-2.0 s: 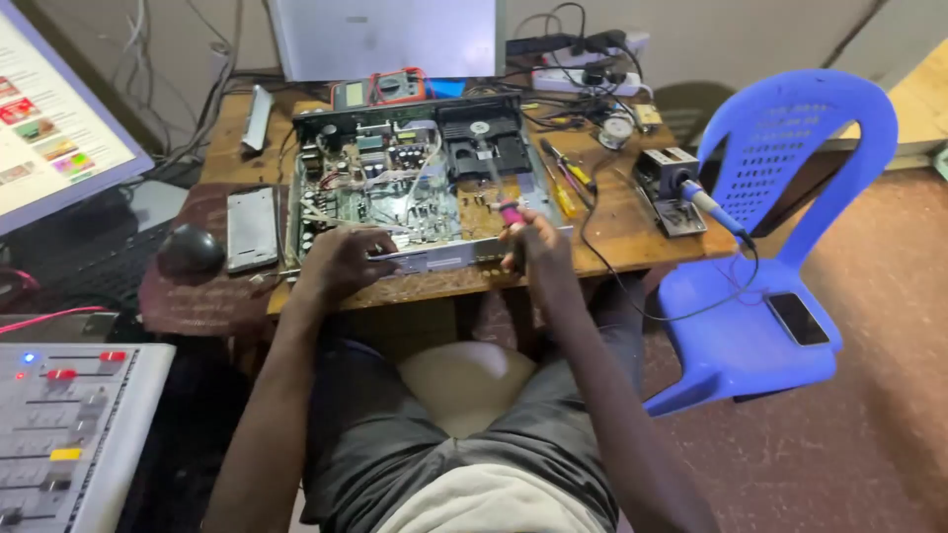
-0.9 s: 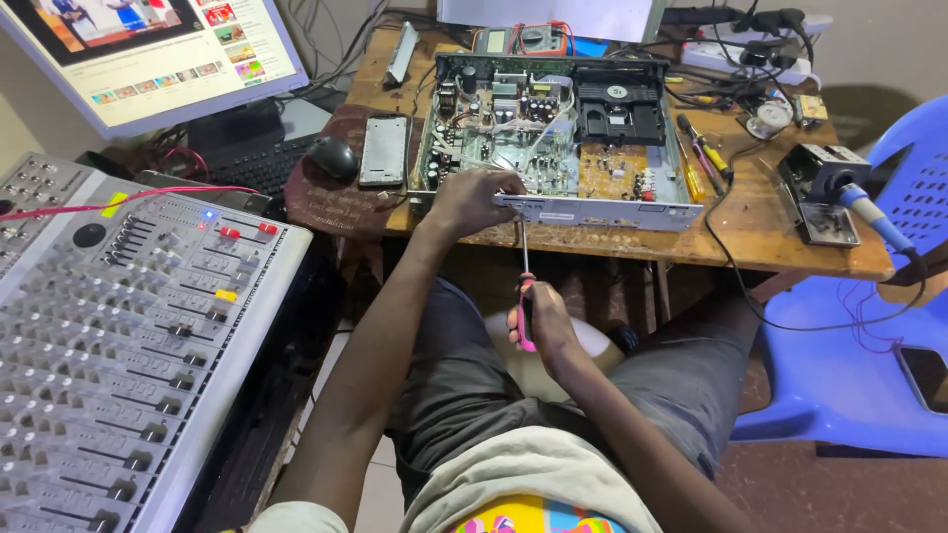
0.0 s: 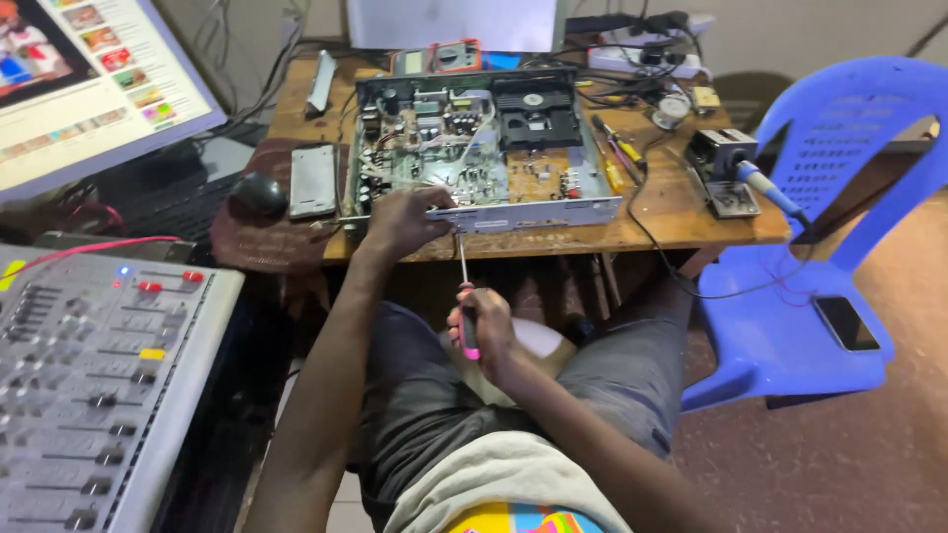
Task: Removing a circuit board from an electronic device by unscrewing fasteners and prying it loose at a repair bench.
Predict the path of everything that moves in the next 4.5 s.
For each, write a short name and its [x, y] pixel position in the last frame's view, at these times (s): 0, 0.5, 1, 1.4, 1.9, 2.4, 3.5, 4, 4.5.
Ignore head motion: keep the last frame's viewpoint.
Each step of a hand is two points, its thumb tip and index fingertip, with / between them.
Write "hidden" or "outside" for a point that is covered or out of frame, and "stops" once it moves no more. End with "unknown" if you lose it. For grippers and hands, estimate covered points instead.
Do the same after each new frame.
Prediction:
pink-handled screwdriver: [467, 293] [470, 295] [470, 297] [474, 302] [470, 295] [475, 296] [484, 300] [486, 300] [482, 285]
left hand: [453, 226]/[452, 207] [453, 227]/[453, 207] [452, 233]/[459, 200] [477, 254]/[465, 250] [467, 238]/[470, 243] [464, 244]/[458, 236] [453, 226]/[461, 234] [412, 213]/[423, 222] [323, 199]/[321, 194]
right hand: [461, 297]/[461, 297] [464, 286]/[466, 288] [448, 302]/[474, 283] [441, 302]/[459, 284] [463, 305]/[465, 310] [480, 292]/[459, 299] [479, 299]/[471, 301] [483, 299]/[473, 300] [479, 282]/[469, 279]

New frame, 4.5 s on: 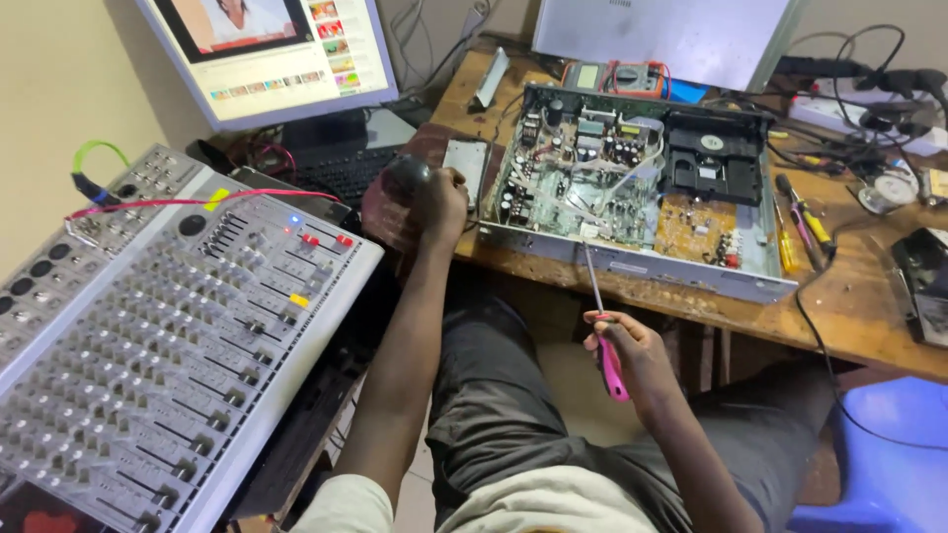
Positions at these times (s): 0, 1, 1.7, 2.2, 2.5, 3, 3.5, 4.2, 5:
pink-handled screwdriver: [603, 329] [594, 329] [584, 331] [583, 330] [582, 330] [585, 325] [586, 328] stops
left hand: [463, 191]/[462, 185] [598, 271]/[590, 253] [597, 275]/[596, 255] [595, 273]/[593, 252] [597, 273]/[594, 254] [594, 263]/[597, 260] [592, 259]/[601, 259] [592, 262]/[603, 264] [585, 256]/[599, 257]
right hand: [602, 326]/[589, 317] [594, 324]/[578, 322] [578, 323]/[568, 320] [578, 323]/[566, 317] [576, 321]/[566, 316] [575, 322]/[597, 318] [579, 335]/[584, 337] [585, 332]/[590, 322] [576, 337]/[581, 333]

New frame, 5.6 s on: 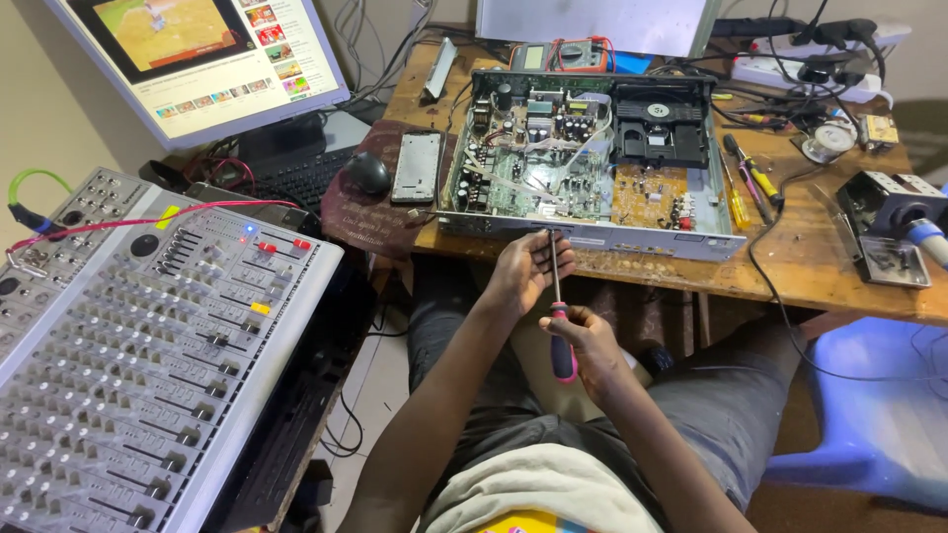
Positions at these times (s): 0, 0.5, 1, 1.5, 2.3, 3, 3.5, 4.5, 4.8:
pink-handled screwdriver: [558, 311] [567, 319] [557, 221] [624, 157] [597, 203] [621, 243] [621, 221] [634, 176] [638, 173]
small narrow brown circuit board: hidden hidden hidden [559, 204] [557, 218] [574, 224] [580, 218] [588, 170] [587, 165]
left hand: [547, 233]/[560, 235] [520, 213]/[526, 220] [408, 166]/[409, 167] [434, 128]/[440, 121] [528, 203]/[531, 194] [537, 227]/[551, 218] [558, 206]/[563, 203] [566, 178]/[567, 164] [565, 178]/[562, 146]
right hand: [534, 325]/[548, 317] [555, 331]/[557, 318] [545, 230]/[545, 216] [610, 169]/[616, 157] [587, 216]/[590, 205] [600, 245]/[607, 239] [603, 225]/[610, 220] [610, 171]/[612, 174] [609, 176]/[612, 181]

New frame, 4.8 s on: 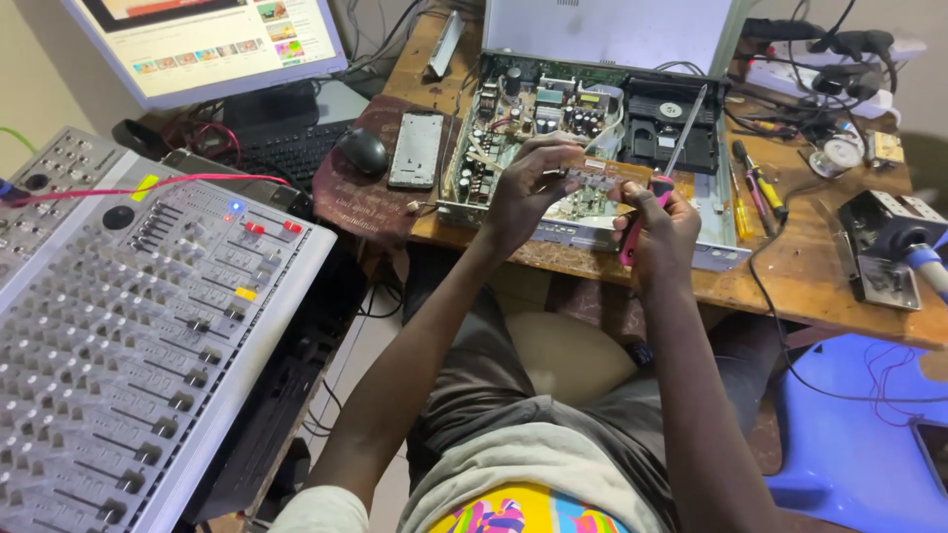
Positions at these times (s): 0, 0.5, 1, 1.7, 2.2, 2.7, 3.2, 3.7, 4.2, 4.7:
pink-handled screwdriver: [661, 185] [658, 182] [588, 172] [547, 158] [553, 159] [623, 158] [682, 176] [621, 155] [580, 187] [603, 207]
small narrow brown circuit board: [607, 172] [601, 172] [541, 170] [428, 124] [417, 139] stops
left hand: [581, 182]/[582, 149] [570, 184]/[561, 144] [520, 187]/[508, 170] [433, 141]/[412, 136] [425, 154]/[406, 148] [443, 155]/[439, 147] [547, 237]/[557, 226] [491, 168]/[515, 160] [468, 209]/[488, 200] [476, 211]/[474, 194]
right hand: [630, 185]/[632, 190] [626, 186]/[627, 188] [563, 165]/[569, 163] [524, 168]/[530, 153] [531, 166]/[534, 155] [597, 156]/[601, 153] [657, 182]/[657, 169] [602, 168]/[606, 148] [586, 208]/[580, 191] [599, 216]/[602, 210]

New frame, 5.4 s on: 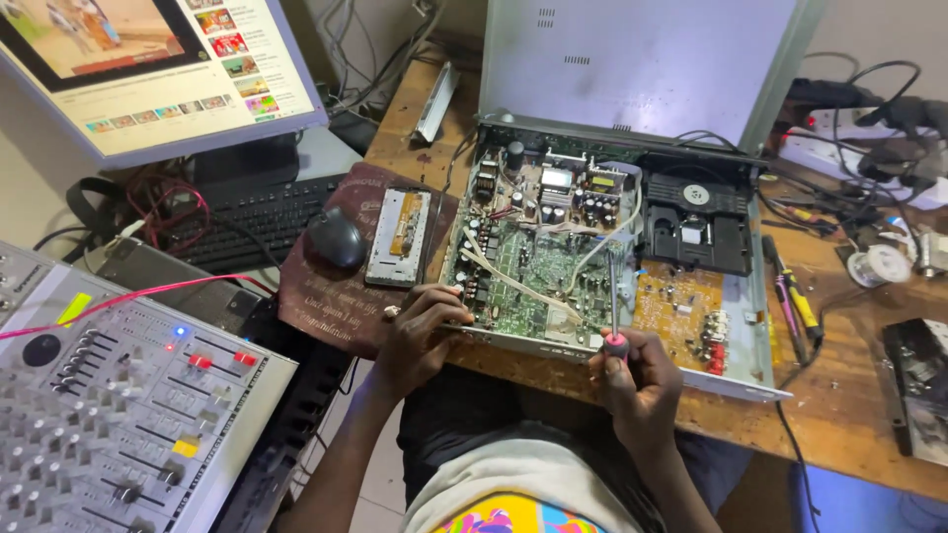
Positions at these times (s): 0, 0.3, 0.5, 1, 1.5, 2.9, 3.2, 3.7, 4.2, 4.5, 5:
pink-handled screwdriver: [615, 341] [611, 331] [607, 337] [517, 427] [485, 420] [468, 435] [472, 446] [479, 396] [464, 427] [465, 468] [473, 388]
left hand: [473, 334]/[469, 321] [470, 331]/[468, 319] [463, 325]/[465, 319] [465, 336]/[463, 325] [461, 351]/[460, 332] [487, 350]/[494, 327] [483, 338]/[499, 321] [493, 350]/[499, 344] [494, 331]/[499, 322] [497, 333]/[503, 333] [497, 339]/[489, 333]
right hand: [611, 358]/[604, 341] [607, 348]/[600, 338] [605, 349]/[599, 342] [507, 434]/[509, 417] [476, 430]/[481, 417] [446, 447]/[459, 440] [455, 449]/[447, 447] [451, 417]/[462, 403] [450, 445]/[461, 431] [450, 477]/[450, 484] [451, 398]/[465, 393]

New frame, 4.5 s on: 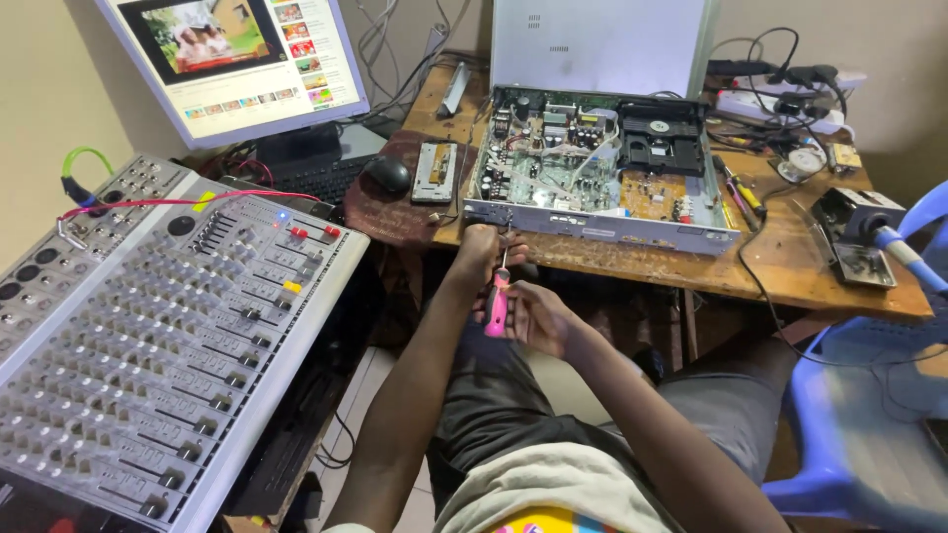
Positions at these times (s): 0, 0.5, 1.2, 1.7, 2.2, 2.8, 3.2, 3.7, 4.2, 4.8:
right hand: [491, 283]/[491, 293] [480, 284]/[490, 288] [500, 279]/[503, 277] [494, 280]/[497, 288] [507, 282]/[492, 288] [499, 275]/[492, 285] [482, 266]/[489, 279] [483, 277]/[492, 278] [488, 273]/[487, 275] [481, 280]/[492, 281]

